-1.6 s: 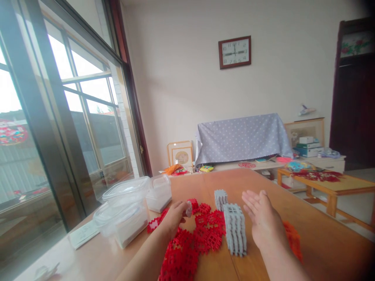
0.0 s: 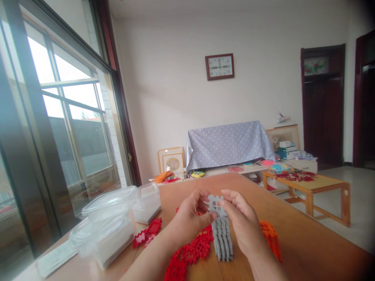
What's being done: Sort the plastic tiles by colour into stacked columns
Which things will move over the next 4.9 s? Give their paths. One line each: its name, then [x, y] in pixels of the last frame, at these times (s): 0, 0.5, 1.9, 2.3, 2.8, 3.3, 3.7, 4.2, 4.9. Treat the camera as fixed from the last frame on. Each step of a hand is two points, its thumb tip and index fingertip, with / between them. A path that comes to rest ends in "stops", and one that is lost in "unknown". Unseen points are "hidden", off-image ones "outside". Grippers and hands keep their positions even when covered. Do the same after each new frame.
left hand: [218, 216]/[212, 198] [217, 222]/[213, 206] [195, 223]/[207, 230] [195, 218]/[203, 224] [195, 222]/[210, 223] [202, 221]/[223, 221] [204, 220]/[227, 220] [200, 218]/[218, 216] [206, 213]/[223, 208]
right hand: [223, 199]/[222, 192] [236, 194]/[232, 197] [250, 202]/[234, 202] [249, 204]/[234, 205] [244, 210]/[227, 213] [237, 218]/[217, 219] unknown

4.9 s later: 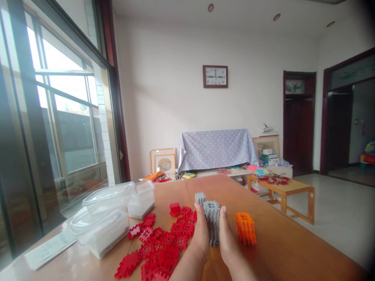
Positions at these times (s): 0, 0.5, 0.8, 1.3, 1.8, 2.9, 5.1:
tall stack of grey tiles: [213, 224] [212, 223] [212, 223] [213, 224] [213, 224] [213, 223] [215, 215]
left hand: [200, 204]/[213, 201] [195, 202]/[203, 199] [195, 201]/[203, 199] [199, 200]/[206, 196] [199, 201]/[207, 197] [187, 221]/[199, 228] [196, 207]/[206, 219]
right hand: [223, 209]/[211, 205] [223, 212]/[221, 201] [223, 212]/[221, 201] [222, 212]/[220, 200] [222, 212]/[220, 201] [233, 214]/[216, 212] unknown

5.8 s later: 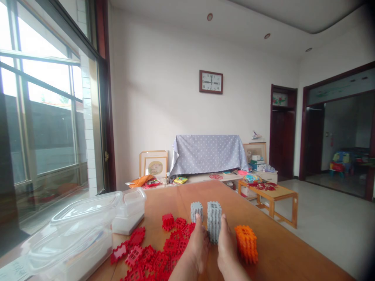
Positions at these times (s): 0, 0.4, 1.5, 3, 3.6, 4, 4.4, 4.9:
small stack of red tiles: [168, 222] [168, 222] [168, 222] [168, 222] [168, 222] [168, 222] [167, 224] [169, 239]
left hand: [197, 216]/[206, 227] [201, 217]/[211, 223] [160, 262]/[161, 251] [155, 272]/[154, 276] [154, 278]/[154, 280] [157, 275]/[159, 272] [160, 273]/[160, 269] [159, 271]/[158, 271]

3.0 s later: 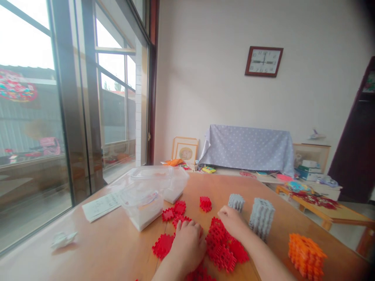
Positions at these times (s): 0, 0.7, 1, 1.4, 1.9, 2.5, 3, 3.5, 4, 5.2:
small stack of red tiles: [206, 205] [206, 205] [206, 205] [205, 204] [207, 217] stops
left hand: [204, 240]/[203, 242] [204, 244]/[202, 245] [205, 242]/[205, 241] [208, 242]/[206, 239] [207, 240]/[205, 239] [207, 238]/[204, 239] [205, 237]/[203, 238] [204, 237]/[203, 237] [196, 209]/[198, 208] [198, 198]/[201, 208]
right hand: [219, 214]/[219, 221] [219, 229]/[222, 234] [212, 211]/[206, 193] [208, 214]/[200, 195] [208, 225]/[207, 213] [208, 217]/[209, 207] [207, 220]/[208, 214] [207, 227]/[202, 207] [221, 198]/[219, 200] unknown

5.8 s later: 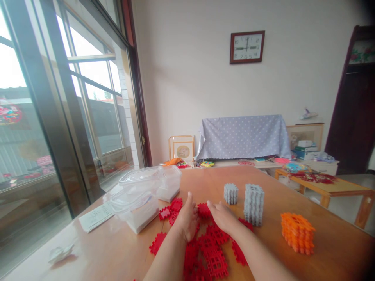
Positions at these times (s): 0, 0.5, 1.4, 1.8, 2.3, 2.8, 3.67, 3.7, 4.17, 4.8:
left hand: [189, 193]/[196, 203] [189, 193]/[196, 203] [188, 193]/[197, 201] [188, 194]/[197, 202] [189, 193]/[198, 202] [188, 193]/[198, 201] [194, 193]/[200, 199] [196, 194]/[201, 199] [244, 259]/[247, 259] [239, 247]/[240, 255]
right hand: [207, 201]/[208, 215] [214, 210]/[214, 218] [211, 217]/[214, 222] [209, 215]/[213, 220] [207, 212]/[213, 219] [211, 208]/[214, 219] [215, 204]/[216, 215] [215, 203]/[216, 214] [225, 199]/[224, 207] [226, 193]/[227, 203]

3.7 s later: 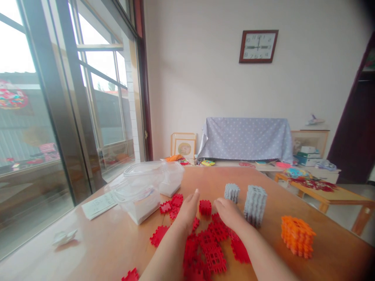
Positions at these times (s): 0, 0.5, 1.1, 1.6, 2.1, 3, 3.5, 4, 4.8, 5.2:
red plastic tile: hidden hidden hidden hidden hidden hidden [177, 200] [174, 205] [186, 204] [192, 203]
red plastic tile: hidden hidden hidden hidden hidden hidden hidden [192, 268] [205, 207] [203, 203]
left hand: [199, 191]/[203, 196] [244, 257]/[247, 257] [240, 245]/[240, 252] [204, 203]/[203, 204] [194, 200]/[196, 201] [189, 193]/[197, 200] [172, 186]/[177, 192] [174, 186]/[174, 193] [192, 192]/[191, 201] [203, 203]/[199, 207]
right hand: [217, 201]/[217, 211] [227, 198]/[225, 206] [229, 192]/[229, 202] [213, 201]/[212, 191] [207, 205]/[208, 194] [209, 206]/[210, 196] [200, 213]/[197, 214] outside/[191, 267] [205, 217]/[201, 200] [205, 210]/[201, 196]

